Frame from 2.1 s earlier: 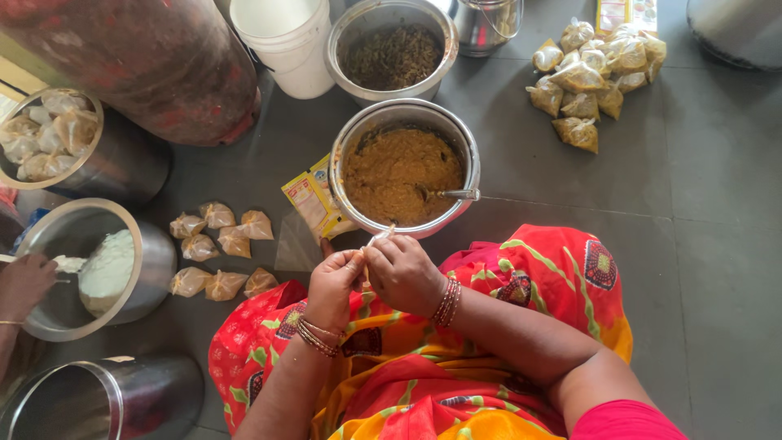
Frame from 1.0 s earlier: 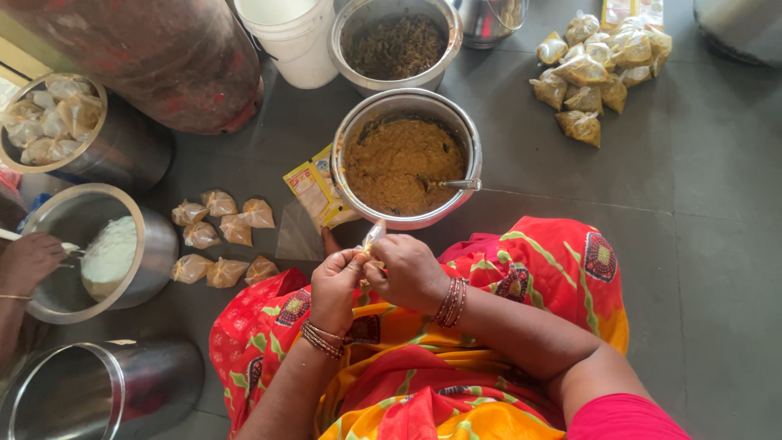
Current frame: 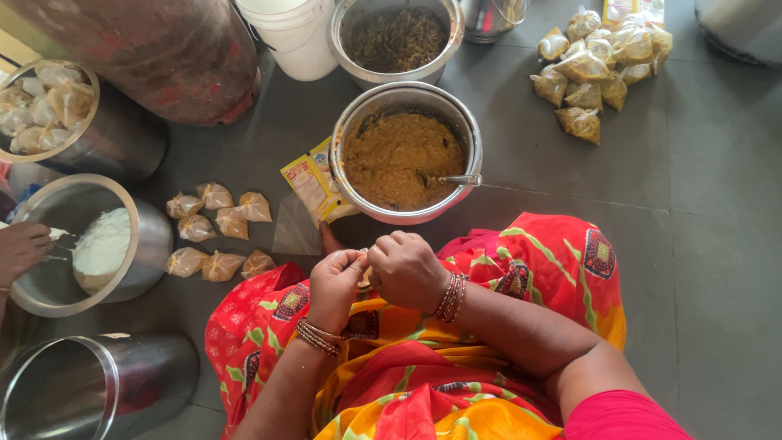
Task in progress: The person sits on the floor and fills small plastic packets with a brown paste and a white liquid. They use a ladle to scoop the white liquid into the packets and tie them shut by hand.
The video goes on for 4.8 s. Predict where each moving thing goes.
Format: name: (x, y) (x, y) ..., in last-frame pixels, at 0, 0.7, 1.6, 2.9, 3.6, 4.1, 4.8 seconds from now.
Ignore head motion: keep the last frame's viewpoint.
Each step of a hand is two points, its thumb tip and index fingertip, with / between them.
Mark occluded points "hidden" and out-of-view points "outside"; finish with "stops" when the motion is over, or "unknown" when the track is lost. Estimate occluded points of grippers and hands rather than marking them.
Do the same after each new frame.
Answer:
left hand: (364, 258)/(366, 256) (367, 271)/(365, 262) (365, 272)/(359, 271) (361, 271)/(364, 264) (345, 267)/(335, 268) (345, 265)/(342, 268) (350, 266)/(354, 273)
right hand: (374, 269)/(378, 264) (371, 268)/(375, 263) (367, 268)/(372, 270) (371, 269)/(373, 270) (373, 271)/(376, 267) (367, 275)/(376, 271) (363, 298)/(367, 289)

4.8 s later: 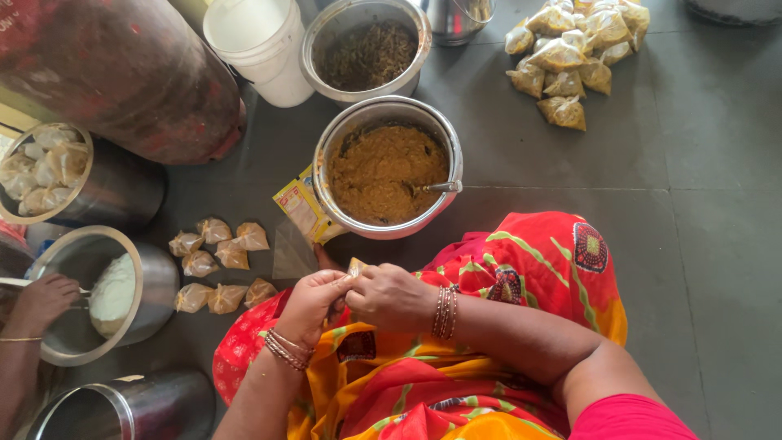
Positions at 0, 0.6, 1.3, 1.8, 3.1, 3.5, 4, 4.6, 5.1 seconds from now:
small plastic packet of brown paste: (354, 271) (348, 274) (384, 322) (360, 321) (395, 310) (374, 312) (391, 314) (391, 327) (379, 317)
left hand: (348, 280)/(353, 286) (344, 283)/(349, 285) (360, 292)/(367, 294) (356, 307)/(349, 302) (378, 301)/(366, 294) (367, 277)/(377, 276) (379, 283)/(388, 284) (380, 297)/(382, 292) (374, 296)/(372, 291)
right hand: (360, 313)/(362, 303) (365, 293)/(360, 284) (360, 300)/(366, 290) (365, 301)/(357, 294) (389, 288)/(381, 284) (364, 296)/(362, 286) (375, 298)/(386, 295) (377, 306)/(387, 307) (383, 315)/(389, 316)

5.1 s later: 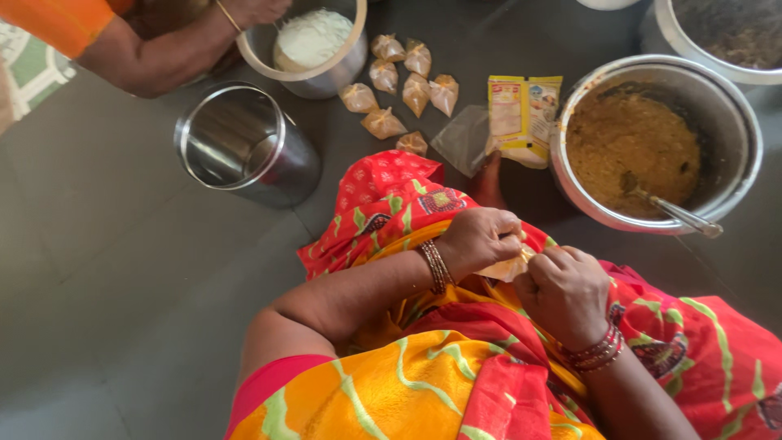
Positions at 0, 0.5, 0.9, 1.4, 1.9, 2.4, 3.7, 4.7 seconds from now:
small plastic packet of brown paste: (508, 264) (508, 225) (436, 133) (422, 123) (408, 113) stops
left hand: (522, 243)/(520, 238) (499, 188)/(498, 186) (435, 113)/(430, 114) (426, 72)/(425, 88) (447, 83)/(487, 92) (493, 141)/(476, 95) (491, 249)/(459, 215) (461, 231)/(464, 220)
right hand: (528, 269)/(536, 276) (551, 241)/(554, 243) (563, 236)/(565, 235) (562, 236)/(565, 235) (546, 240)/(547, 236) (543, 237)/(545, 234) (527, 221)/(528, 221) (538, 225)/(541, 228)

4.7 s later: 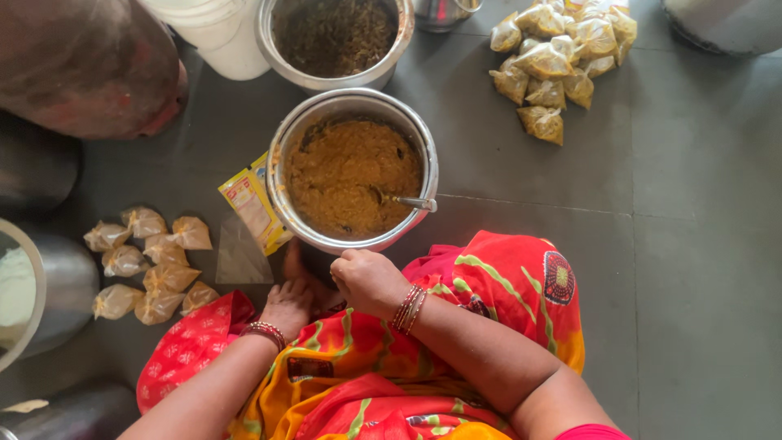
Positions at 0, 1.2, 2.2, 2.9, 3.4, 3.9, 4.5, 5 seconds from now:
left hand: (314, 309)/(309, 298) (318, 306)/(291, 243) (316, 304)/(289, 245) (316, 295)/(285, 241) (317, 292)/(285, 238) (316, 288)/(286, 236) (315, 283)/(286, 233) (309, 279)/(281, 230)

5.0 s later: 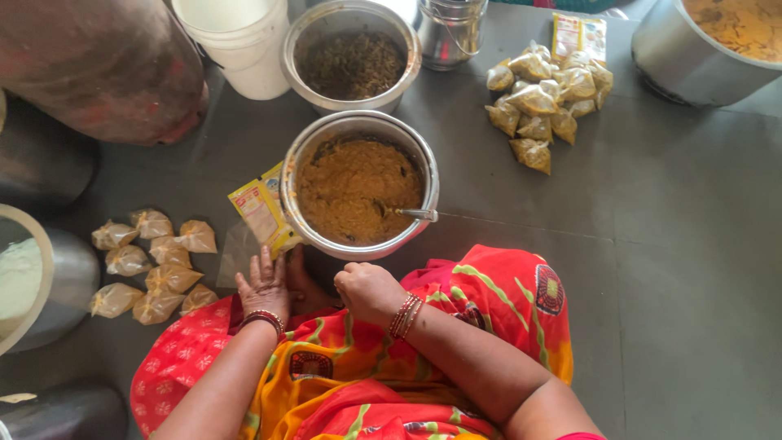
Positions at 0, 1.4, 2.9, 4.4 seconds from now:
empty clear plastic packet: (238, 254) (238, 254) (238, 254) (176, 242)
left hand: (305, 294)/(282, 244) (290, 280)/(290, 251) (294, 273)/(279, 239) (183, 243)/(190, 244)
right hand: (341, 293)/(347, 294) (345, 287)/(349, 286) (347, 280)/(349, 279) (324, 301)/(324, 297)

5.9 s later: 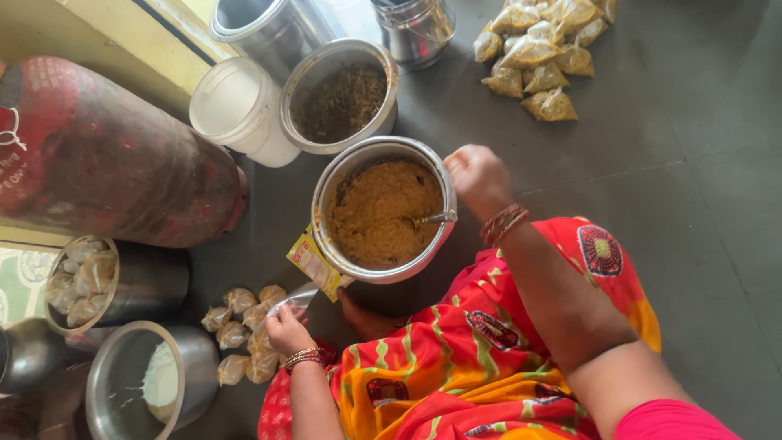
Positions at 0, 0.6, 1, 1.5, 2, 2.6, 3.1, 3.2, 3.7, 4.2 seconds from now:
empty clear plastic packet: (293, 303) (303, 301) (309, 295) (313, 287) (315, 291) (317, 290) (315, 298) (317, 305) (328, 309) (349, 306)
steel pot of brown paste with spoon: (384, 209) (385, 205) (410, 188) (422, 176) (420, 178) (423, 177) (410, 185) stops
left hand: (281, 300)/(286, 300) (291, 295)/(295, 296) (295, 294)/(298, 294) (303, 288)/(306, 292) (303, 289)/(307, 293) (304, 290)/(308, 294) (304, 303)/(306, 303) (304, 304)/(308, 305) (302, 305)/(314, 305) (300, 309)/(313, 303)
right hand: (448, 161)/(453, 161) (424, 166)/(434, 155) (454, 146)/(465, 137) (468, 139)/(478, 136) (469, 142)/(480, 141) (481, 138)/(492, 129) (356, 309)/(327, 283) (348, 317)/(319, 300) (344, 311)/(331, 291) (362, 287)/(339, 268)

